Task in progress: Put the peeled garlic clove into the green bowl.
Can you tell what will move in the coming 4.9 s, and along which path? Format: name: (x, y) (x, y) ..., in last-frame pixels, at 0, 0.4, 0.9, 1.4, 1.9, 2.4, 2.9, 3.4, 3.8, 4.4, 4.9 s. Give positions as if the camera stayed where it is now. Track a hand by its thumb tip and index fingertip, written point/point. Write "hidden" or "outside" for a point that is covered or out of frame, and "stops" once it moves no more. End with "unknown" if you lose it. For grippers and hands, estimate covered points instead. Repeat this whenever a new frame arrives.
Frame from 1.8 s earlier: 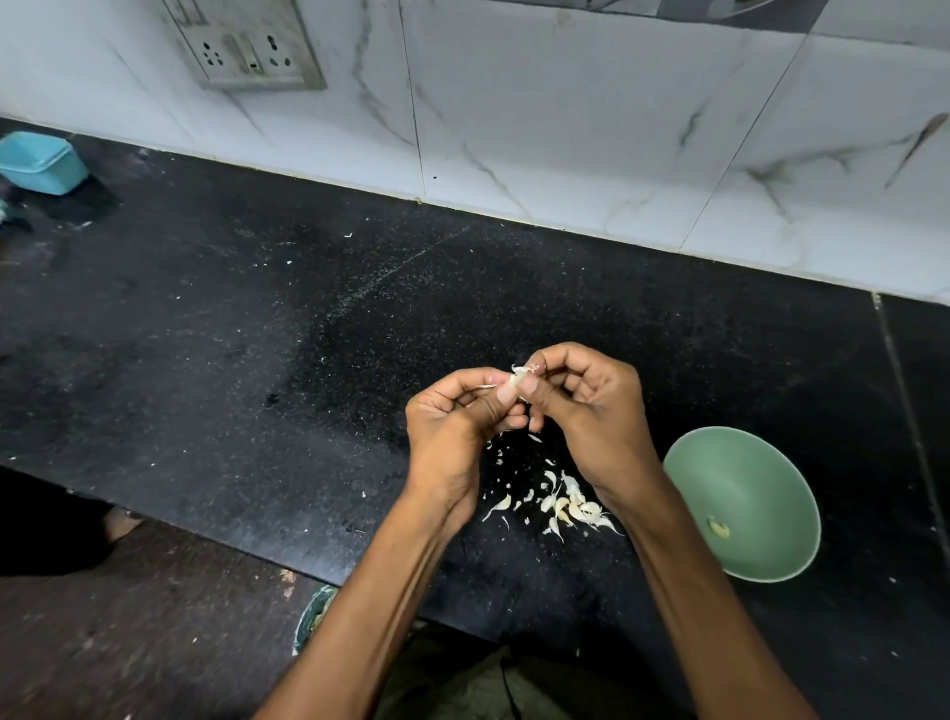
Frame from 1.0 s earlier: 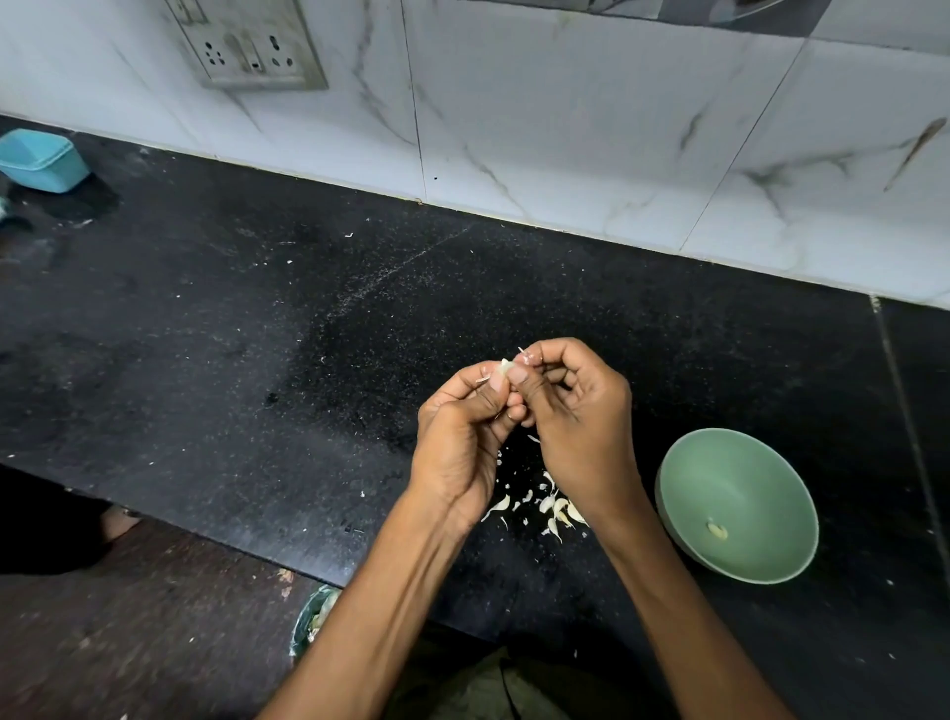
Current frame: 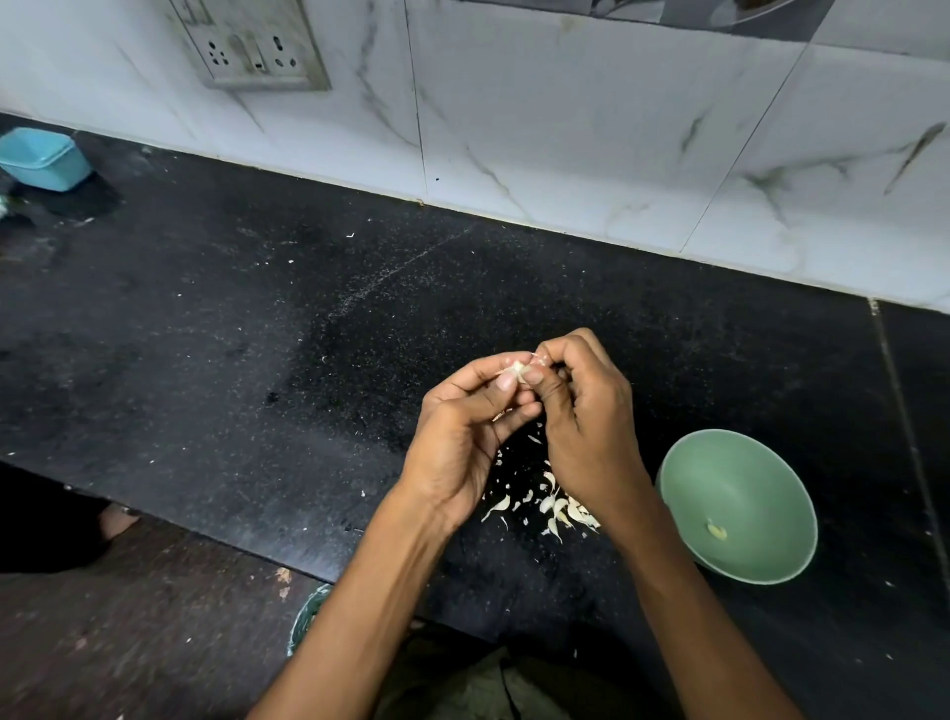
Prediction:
left hand: (516, 383)/(531, 364) (521, 384)/(516, 367) (515, 391)/(500, 374) (515, 392)/(501, 376) (499, 391)/(501, 376) (507, 395)/(514, 378) (513, 389)/(509, 370) (494, 387)/(499, 372) (485, 394)/(498, 380) (496, 397)/(505, 387) (494, 388)/(508, 379)
right hand: (533, 360)/(534, 371) (527, 363)/(526, 375) (527, 365)/(530, 372) (530, 371)/(539, 342) (523, 383)/(516, 380) (526, 380)/(525, 378) (529, 377)/(525, 372) (523, 376)/(514, 373) (524, 381)/(514, 374) (522, 387)/(520, 377) (524, 379)/(519, 371)

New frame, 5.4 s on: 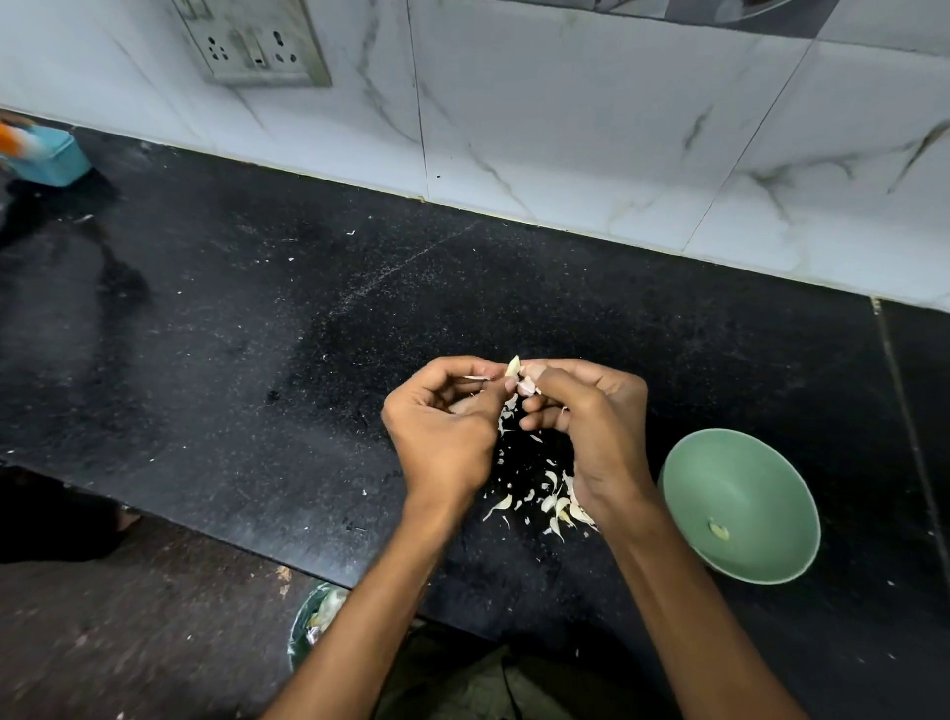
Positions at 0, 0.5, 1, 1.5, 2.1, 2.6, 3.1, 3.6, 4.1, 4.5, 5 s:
garlic clove: (512, 368) (517, 378) (519, 373) (521, 376) (516, 375) (517, 382) (521, 392) (493, 404) (443, 443) (446, 443) (453, 444)
left hand: (507, 381)/(498, 369) (499, 390)/(503, 382) (510, 385)/(503, 371) (519, 393)/(496, 373) (512, 397)/(502, 370) (513, 397)/(510, 378) (512, 399)/(520, 380) (479, 403)/(508, 384) (449, 434)/(477, 418) (453, 422)/(482, 421) (455, 405)/(489, 420)
right hand: (532, 375)/(520, 370) (526, 385)/(519, 378) (528, 378)/(523, 373) (528, 377)/(525, 375) (531, 373)/(526, 376) (526, 362)/(522, 378) (529, 370)/(527, 384) (532, 368)/(526, 379) (480, 399)/(490, 398) (510, 397)/(497, 389) (509, 404)/(479, 386)

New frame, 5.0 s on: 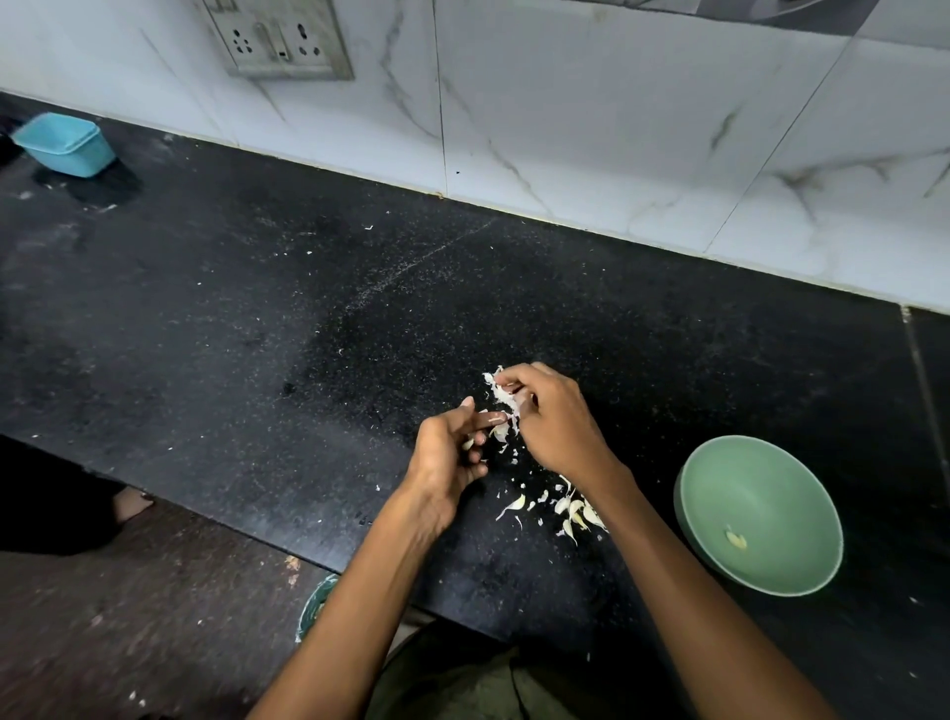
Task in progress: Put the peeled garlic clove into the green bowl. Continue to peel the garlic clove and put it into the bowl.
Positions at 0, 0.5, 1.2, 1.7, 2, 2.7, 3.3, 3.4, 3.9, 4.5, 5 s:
garlic clove: (468, 442) (469, 444) (467, 451) (497, 442) (514, 438) hidden hidden hidden (747, 545) stops
left hand: (471, 404)/(504, 419) (465, 401)/(510, 418) (472, 416)/(505, 425) (479, 409)/(514, 417) (489, 402)/(520, 415) (525, 426)/(557, 433) (534, 442)/(564, 444) (532, 448)/(562, 449) (491, 455)/(498, 479) (521, 534)/(540, 500) (539, 515)/(539, 496)
right hand: (525, 404)/(495, 385) (546, 399)/(522, 387) (553, 411)/(530, 394) (550, 404)/(537, 387) (514, 430)/(506, 414) (684, 466)/(702, 451) (699, 464)/(702, 450) (661, 463)/(657, 447) (553, 492)/(557, 465) (547, 466)/(545, 442) (573, 473)/(563, 447)

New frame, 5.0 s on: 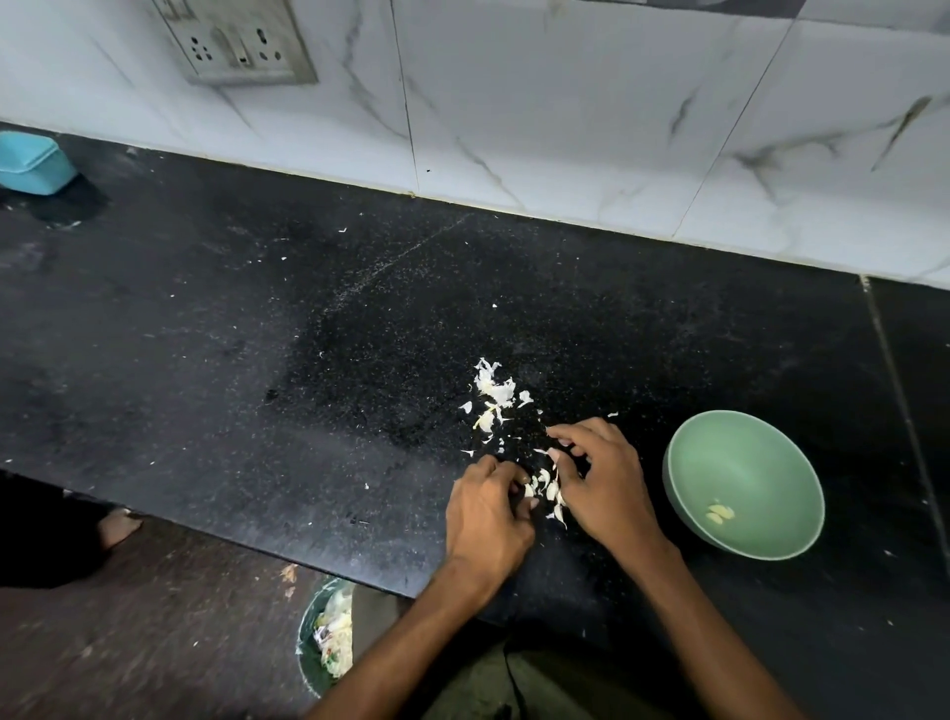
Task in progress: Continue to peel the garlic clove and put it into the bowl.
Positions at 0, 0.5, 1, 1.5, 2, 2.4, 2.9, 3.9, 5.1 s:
garlic clove: hidden (520, 464) (525, 452) (534, 434) (534, 440) (539, 435) (541, 404) (536, 398) (547, 387)
left hand: (528, 500)/(527, 482) (517, 479)/(524, 470) (526, 462)/(539, 458) (538, 454)/(547, 450) (540, 459)/(538, 448) (542, 453)/(546, 441) (532, 376)/(540, 400) (520, 375)/(533, 389) (538, 366)/(556, 383)
right hand: (559, 457)/(547, 432) (524, 468)/(525, 461) (530, 447)/(542, 437) (539, 432)/(550, 432) (547, 451)/(540, 437) (550, 431)/(551, 428) (545, 416)/(539, 408) (540, 409)/(530, 407) (552, 400)/(544, 393)

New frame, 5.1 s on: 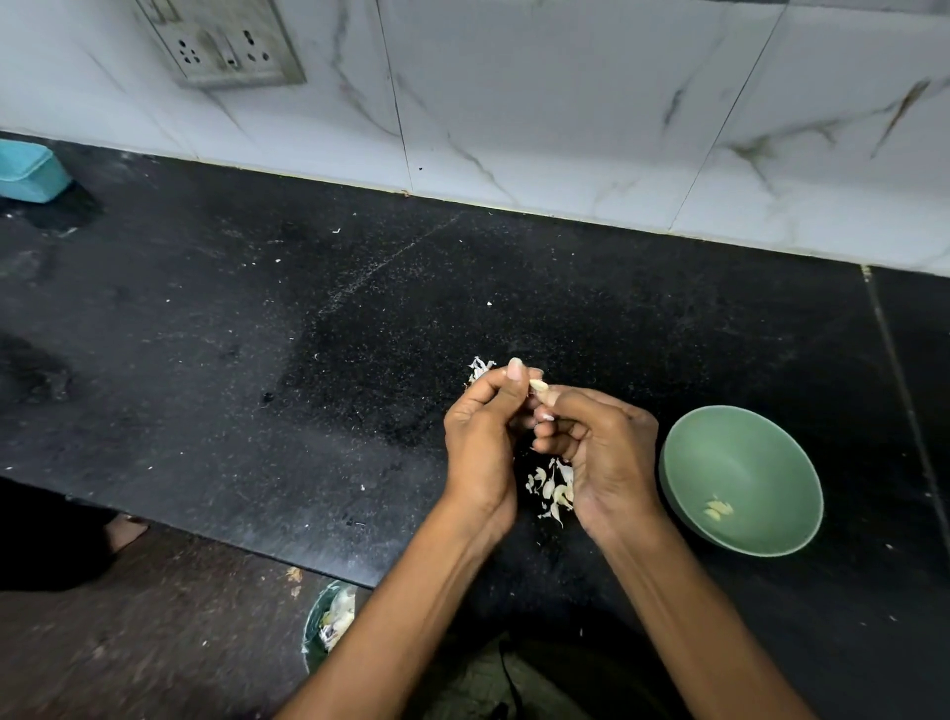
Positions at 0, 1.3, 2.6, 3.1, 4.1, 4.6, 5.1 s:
left hand: (527, 366)/(546, 382) (519, 376)/(539, 375) (521, 395)/(549, 371) (526, 386)/(551, 370) (532, 388)/(542, 373) (527, 395)/(531, 389) (525, 396)/(527, 390)
right hand: (542, 399)/(534, 393) (568, 394)/(564, 386) (554, 384)/(544, 386) (542, 381)/(548, 391) (551, 383)/(555, 394) (546, 384)/(540, 391) (535, 403)/(526, 400)

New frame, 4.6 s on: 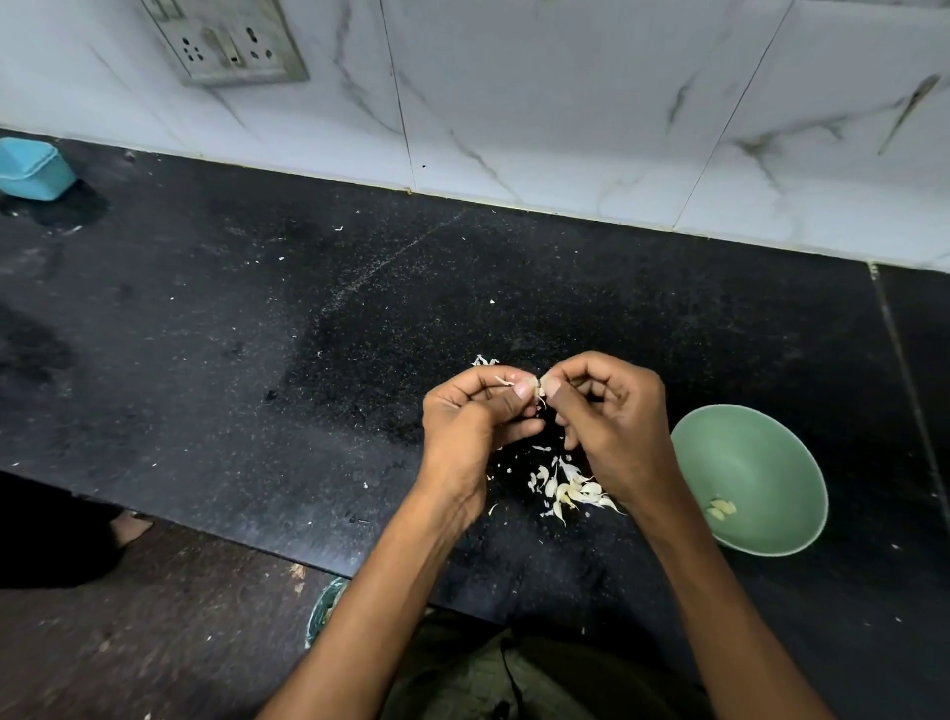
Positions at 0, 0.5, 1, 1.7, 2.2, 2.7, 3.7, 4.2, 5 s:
left hand: (529, 394)/(534, 387) (528, 394)/(530, 389) (524, 397)/(532, 394) (525, 388)/(525, 379) (523, 386)/(522, 382) (519, 395)/(525, 394) (523, 391)/(525, 395) (525, 393)/(519, 396) (507, 400)/(513, 383)
right hand: (549, 383)/(543, 390) (538, 401)/(528, 398) (542, 397)/(535, 397) (544, 388)/(535, 394) (535, 397)/(528, 398) (528, 402)/(521, 404) (530, 398)/(527, 407) (526, 397)/(524, 403) (539, 394)/(530, 393)

